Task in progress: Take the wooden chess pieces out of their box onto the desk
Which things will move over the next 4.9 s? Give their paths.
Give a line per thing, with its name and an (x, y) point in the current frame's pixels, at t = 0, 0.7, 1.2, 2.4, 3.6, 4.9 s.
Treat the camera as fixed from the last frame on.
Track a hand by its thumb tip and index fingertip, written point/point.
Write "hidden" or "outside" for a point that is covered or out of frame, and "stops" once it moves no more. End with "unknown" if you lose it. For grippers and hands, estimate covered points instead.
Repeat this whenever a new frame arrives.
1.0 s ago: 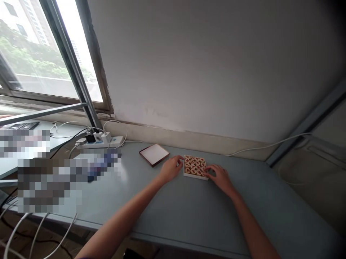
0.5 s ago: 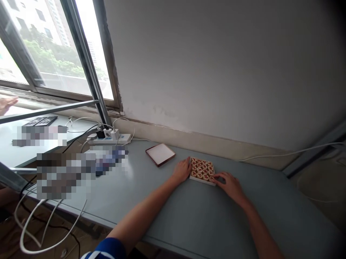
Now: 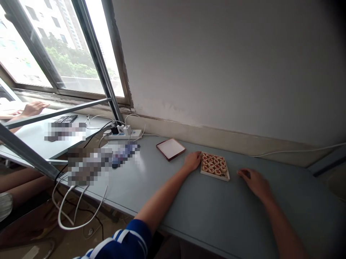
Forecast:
round wooden chess piece, red character: (223, 168) (224, 170) (239, 172) hidden hidden hidden
round wooden chess piece, red character: hidden hidden hidden (224, 165) (224, 165) (252, 171)
left hand: (201, 154)/(201, 153) (202, 156)/(200, 152) (200, 159)/(201, 154) (202, 160)/(203, 159) stops
right hand: (237, 170)/(239, 171) (223, 172)/(222, 169) (239, 181)/(240, 181) (226, 172)/(228, 173) (236, 172)/(234, 161) (255, 172)/(248, 168)

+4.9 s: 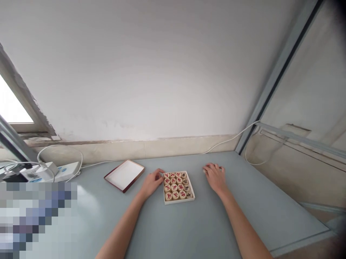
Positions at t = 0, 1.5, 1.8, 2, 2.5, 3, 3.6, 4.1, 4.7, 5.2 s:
round wooden chess piece, red character: (180, 180) (181, 179) (198, 174) (209, 171) hidden hidden hidden hidden hidden hidden
round wooden chess piece, red character: (181, 187) (181, 187) (181, 187) (181, 187) (182, 187) (206, 174) hidden hidden hidden hidden
round wooden chess piece, red character: (183, 194) (183, 194) (183, 194) (183, 194) (183, 194) (183, 194) (186, 179) hidden hidden hidden
round wooden chess piece, red character: (172, 176) (172, 176) (172, 176) (172, 176) (172, 176) (172, 176) (172, 176) (172, 176) (190, 168) (208, 166)
right hand: (207, 170)/(202, 168) (183, 183)/(178, 179) (200, 173)/(196, 173) (209, 171)/(205, 168) (181, 190)/(179, 187) (207, 173)/(204, 176) (187, 180)/(183, 176) (191, 172)/(185, 167) (190, 171)/(191, 169) (207, 166)/(205, 167)

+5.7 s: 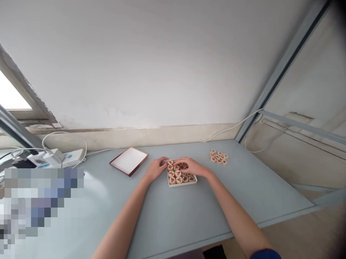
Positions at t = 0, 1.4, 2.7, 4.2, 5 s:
round wooden chess piece, red character: (170, 163) (170, 163) (170, 163) (184, 153) hidden
right hand: (181, 171)/(173, 167) (181, 181)/(175, 173) (181, 184)/(175, 178) (184, 157)/(181, 153) (176, 171)/(172, 170)

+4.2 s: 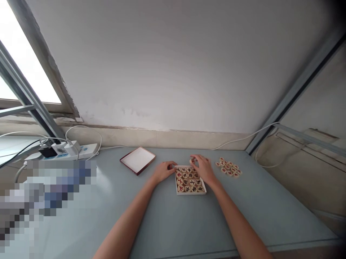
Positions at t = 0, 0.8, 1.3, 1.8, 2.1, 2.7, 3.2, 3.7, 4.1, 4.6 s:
round wooden chess piece, red character: (180, 181) (180, 181) (180, 181) (180, 181) (180, 179) (191, 163) hidden hidden hidden hidden
round wooden chess piece, red character: (181, 189) (181, 189) (181, 189) (181, 189) (181, 189) (181, 189) (181, 189) (180, 177) (212, 163) hidden
right hand: (192, 162)/(190, 158) (183, 175)/(179, 174) (203, 162)/(202, 160) (208, 158)/(203, 156) (186, 180)/(178, 180) (192, 166)/(189, 161) (209, 164)/(202, 161) (184, 180)/(179, 175) (214, 164)/(212, 165) (191, 168)/(189, 166)

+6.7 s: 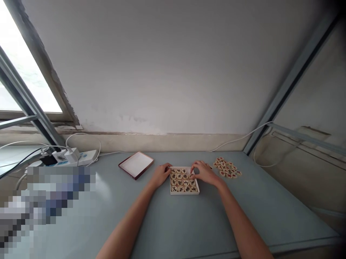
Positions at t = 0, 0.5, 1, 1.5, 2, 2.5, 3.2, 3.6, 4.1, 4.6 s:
round wooden chess piece, black character: (192, 173) (203, 169) (216, 164) hidden hidden hidden hidden hidden hidden hidden
round wooden chess piece, black character: hidden (192, 183) (192, 183) (193, 183) (206, 170) (219, 168) hidden hidden hidden hidden
round wooden chess piece, black character: hidden hidden hidden hidden (184, 172) (184, 172) (185, 173) (187, 174) (191, 168) hidden
right hand: (191, 178)/(192, 175) (202, 168)/(203, 169) (215, 168)/(212, 166) (191, 189)/(190, 183) (204, 169)/(205, 167) (219, 167)/(220, 165) (189, 181)/(184, 177) (188, 180)/(187, 180) (192, 170)/(191, 167) (202, 166)/(198, 162)

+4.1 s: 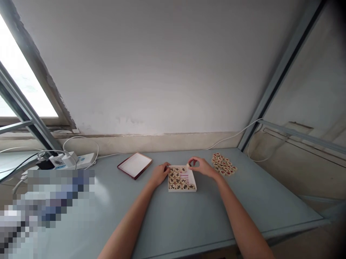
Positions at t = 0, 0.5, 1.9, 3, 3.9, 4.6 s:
round wooden chess piece, black character: (184, 181) (184, 181) (183, 179) (212, 166) hidden hidden
round wooden chess piece, black character: (185, 187) (185, 187) (185, 187) (185, 187) (185, 186) (192, 167)
right hand: (189, 168)/(188, 165) (199, 164)/(195, 159) (184, 182)/(181, 178) (212, 168)/(210, 170) (187, 190)/(183, 186) (195, 166)/(193, 164)

